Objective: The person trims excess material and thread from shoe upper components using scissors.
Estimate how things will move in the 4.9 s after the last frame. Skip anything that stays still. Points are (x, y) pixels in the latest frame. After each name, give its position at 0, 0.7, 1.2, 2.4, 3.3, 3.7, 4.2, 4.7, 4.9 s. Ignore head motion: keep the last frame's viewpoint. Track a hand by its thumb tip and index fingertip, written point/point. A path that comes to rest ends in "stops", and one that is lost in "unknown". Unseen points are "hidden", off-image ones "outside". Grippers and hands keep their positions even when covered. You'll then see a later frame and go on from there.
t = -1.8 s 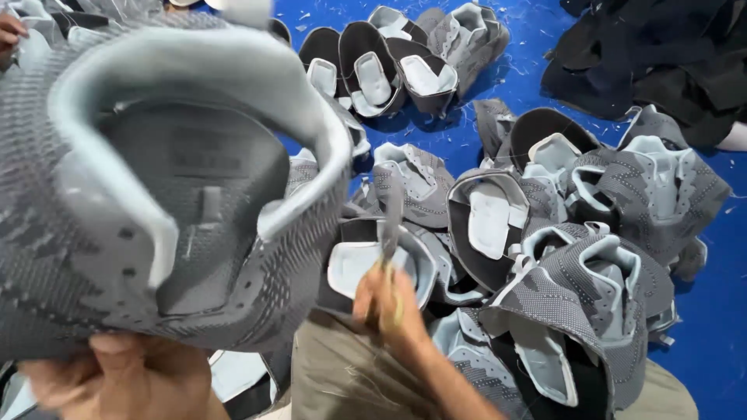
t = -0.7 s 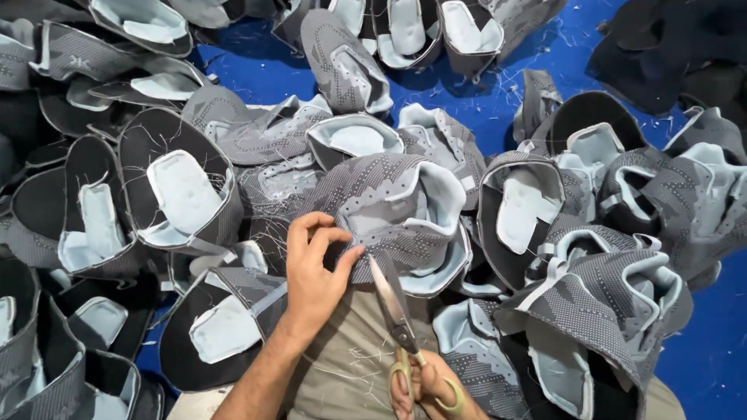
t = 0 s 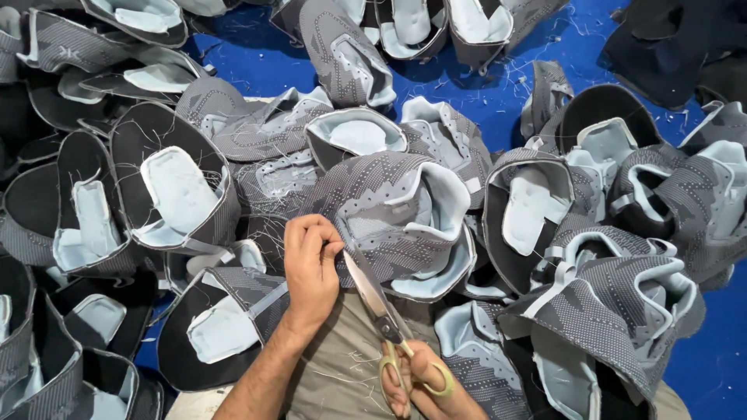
scissors with yellowish handles: (388, 327) (395, 327) (393, 320) (379, 313) (412, 287) (442, 318) (420, 346) (399, 341) (404, 332)
gray knit shoe upper with pale lining: (391, 216) (392, 219) (387, 218) (382, 215) (364, 231) (370, 229) (379, 230) stops
left hand: (339, 240)/(332, 240) (326, 230)/(321, 229) (334, 221)/(327, 222) (278, 205)/(287, 210) (313, 235)/(294, 218) (357, 309)/(371, 294) (373, 290)/(356, 257) (353, 256)/(344, 256) (343, 255)/(339, 252)
right hand: (427, 355)/(391, 372) (425, 361)/(399, 373) (416, 358)/(397, 366) (414, 344)/(380, 351) (385, 323)/(426, 313) (408, 343)/(417, 344) (408, 392)/(409, 385) (435, 367)/(404, 386) (432, 364)/(410, 385)

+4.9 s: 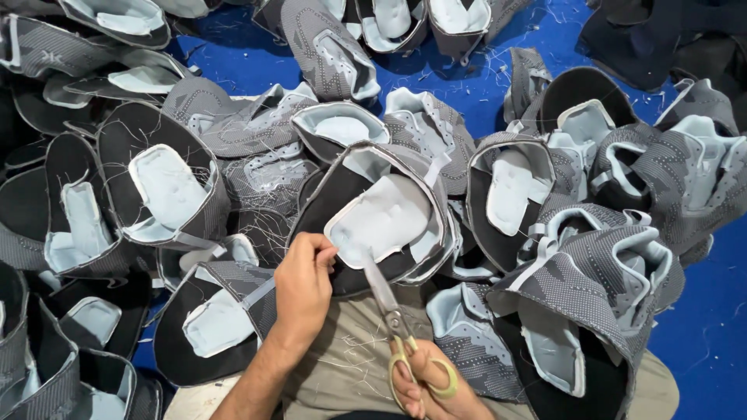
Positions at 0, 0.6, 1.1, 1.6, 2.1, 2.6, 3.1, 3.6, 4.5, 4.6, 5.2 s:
scissors with yellowish handles: (396, 322) (376, 310) (398, 326) (403, 328) (423, 305) (410, 290) (404, 290) (407, 301) (419, 308) (418, 302) (410, 286)
left hand: (331, 249)/(327, 246) (324, 242)/(318, 240) (273, 234)/(268, 230) (397, 238)/(385, 199) (379, 215)/(372, 210) (378, 209)/(370, 205) (374, 209)/(366, 206) (361, 206)/(357, 201) (372, 220)/(379, 202) (374, 216)/(376, 202) (384, 212)/(376, 206)
right hand: (423, 351)/(404, 373) (402, 334)/(389, 358) (406, 362)/(401, 375) (407, 366)/(405, 379) (431, 340)/(418, 351) (430, 313)/(414, 340) (429, 317)/(407, 340) (423, 337)/(408, 350) (435, 344)/(409, 352) (440, 339)/(411, 351) (430, 313)/(409, 335)

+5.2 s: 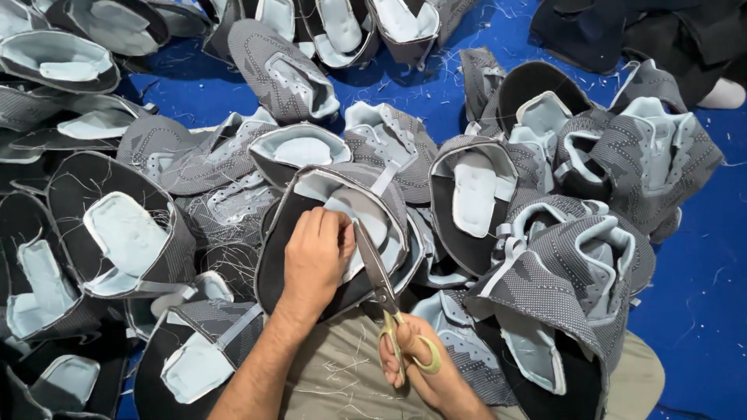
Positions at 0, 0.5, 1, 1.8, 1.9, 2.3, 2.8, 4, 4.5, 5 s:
scissors with yellowish handles: (386, 299) (386, 311) (390, 308) (380, 341) (379, 342) (368, 344) (353, 357) (398, 342) (433, 322) (439, 344)
gray knit shoe upper with pale lining: (334, 239) (333, 238) (337, 237) (333, 227) (329, 228) (331, 224) (327, 220) (324, 225) (327, 228) (317, 213)
left hand: (351, 228)/(341, 224) (340, 232)/(331, 228) (311, 231)/(302, 226) (270, 284)/(290, 270) (282, 300)/(292, 272) (293, 292)/(284, 285) (275, 282)/(272, 283) (260, 275)/(257, 278) (188, 258)/(206, 259) (282, 318)/(297, 306)
right hand: (407, 325)/(391, 348) (418, 340)/(389, 357) (414, 344)/(395, 355) (373, 380)/(385, 376) (371, 381)/(382, 376) (370, 385)/(378, 388) (391, 390)/(374, 403) (376, 372)/(416, 364) (409, 362)/(418, 360) (413, 382)/(418, 368)

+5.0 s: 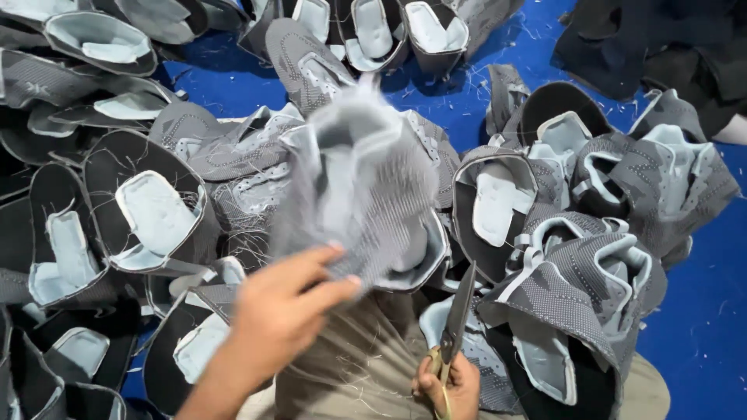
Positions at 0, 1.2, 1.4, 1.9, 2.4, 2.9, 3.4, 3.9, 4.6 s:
scissors with yellowish handles: (449, 338) (374, 313) (347, 287) (387, 239) (420, 280) (432, 260) (436, 253) (435, 260) (433, 262)
gray knit shoe upper with pale lining: (356, 192) (365, 232) (365, 232) (369, 229) (300, 213) (365, 236) (366, 230) (369, 237) (361, 240)
left hand: (312, 292)/(331, 280) (303, 186)/(301, 188) (290, 190)/(286, 197) (307, 223)/(291, 205) (345, 302)/(353, 284) (344, 252)/(327, 210) (378, 278)/(370, 258) (350, 247)/(333, 209) (310, 227)/(292, 206)
right hand: (422, 373)/(426, 361) (372, 359)/(373, 351) (376, 314)/(353, 335) (394, 278)/(377, 293) (386, 321)/(388, 292) (393, 275)/(400, 259) (397, 274)/(405, 269) (396, 278)/(405, 277) (395, 280)/(403, 278)

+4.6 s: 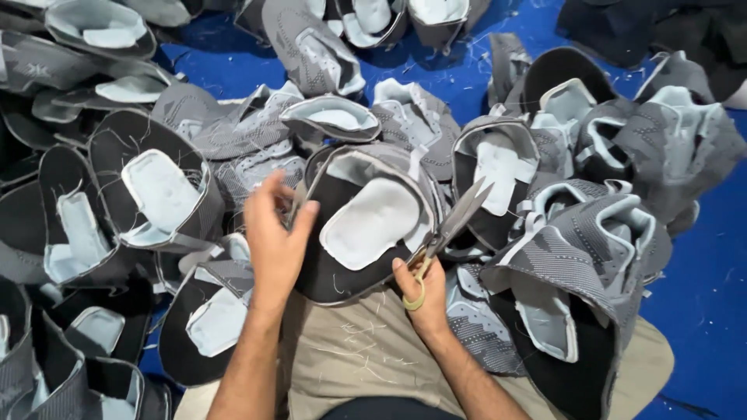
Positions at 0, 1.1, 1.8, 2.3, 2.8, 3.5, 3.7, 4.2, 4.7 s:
scissors with yellowish handles: (435, 243) hidden hidden (448, 218) (476, 246) (443, 233) (449, 211) (378, 210) (304, 276)
gray knit shoe upper with pale lining: (364, 224) (435, 213) stops
gray knit shoe upper with pale lining: (439, 16) outside outside hidden (389, 90) (345, 216) (280, 184) (158, 205) (44, 221)
gray knit shoe upper with pale lining: (371, 16) (371, 16) (371, 16) outside (379, 136) (366, 187) (361, 204) (337, 195) (332, 193)
gray knit shoe upper with pale lining: outside outside outside outside (431, 32) (427, 118) (425, 130) (425, 128) (348, 99)
gray knit shoe upper with pale lining: outside outside outside (230, 42) outside (443, 16) (435, 16) (428, 31) (439, 38)
left hand: (310, 207)/(292, 187) (451, 24)/(444, 12) outside unknown

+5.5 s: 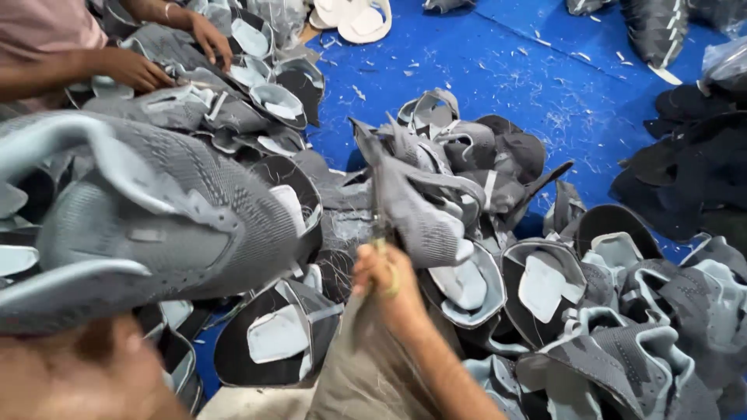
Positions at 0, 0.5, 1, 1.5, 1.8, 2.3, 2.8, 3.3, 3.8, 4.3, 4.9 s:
scissors with yellowish handles: (378, 228) (518, 209) (419, 365) (406, 360) (399, 351) (399, 348) (396, 347) (391, 345) (465, 365) (471, 340) (461, 359)
gray knit shoe upper with pale lining: (146, 216) (399, 281) (406, 279) (401, 277) (403, 274) (402, 274) (397, 279) (396, 283) (426, 254) (397, 320) (413, 264)
gray knit shoe upper with pale lining: (418, 216) (456, 171) (458, 221) stops
left hand: (97, 267)/(128, 238) (399, 206)/(394, 211) (353, 275)/(359, 265) (358, 291)/(354, 288) (357, 288)/(353, 284) (361, 291)/(356, 285) (359, 275)/(358, 264) (334, 277)/(333, 278) (351, 295)/(343, 296) (388, 362)/(388, 343) (390, 304)/(379, 281)
right hand: (371, 248)/(366, 265) (485, 241)/(492, 241) (432, 402)/(420, 407) (443, 379)/(416, 418) (429, 366)/(406, 407) (423, 361)/(410, 401) (426, 360)/(402, 393) (409, 372)/(387, 386) (439, 394)/(443, 391) (446, 350)/(456, 352) (435, 379)/(438, 378)

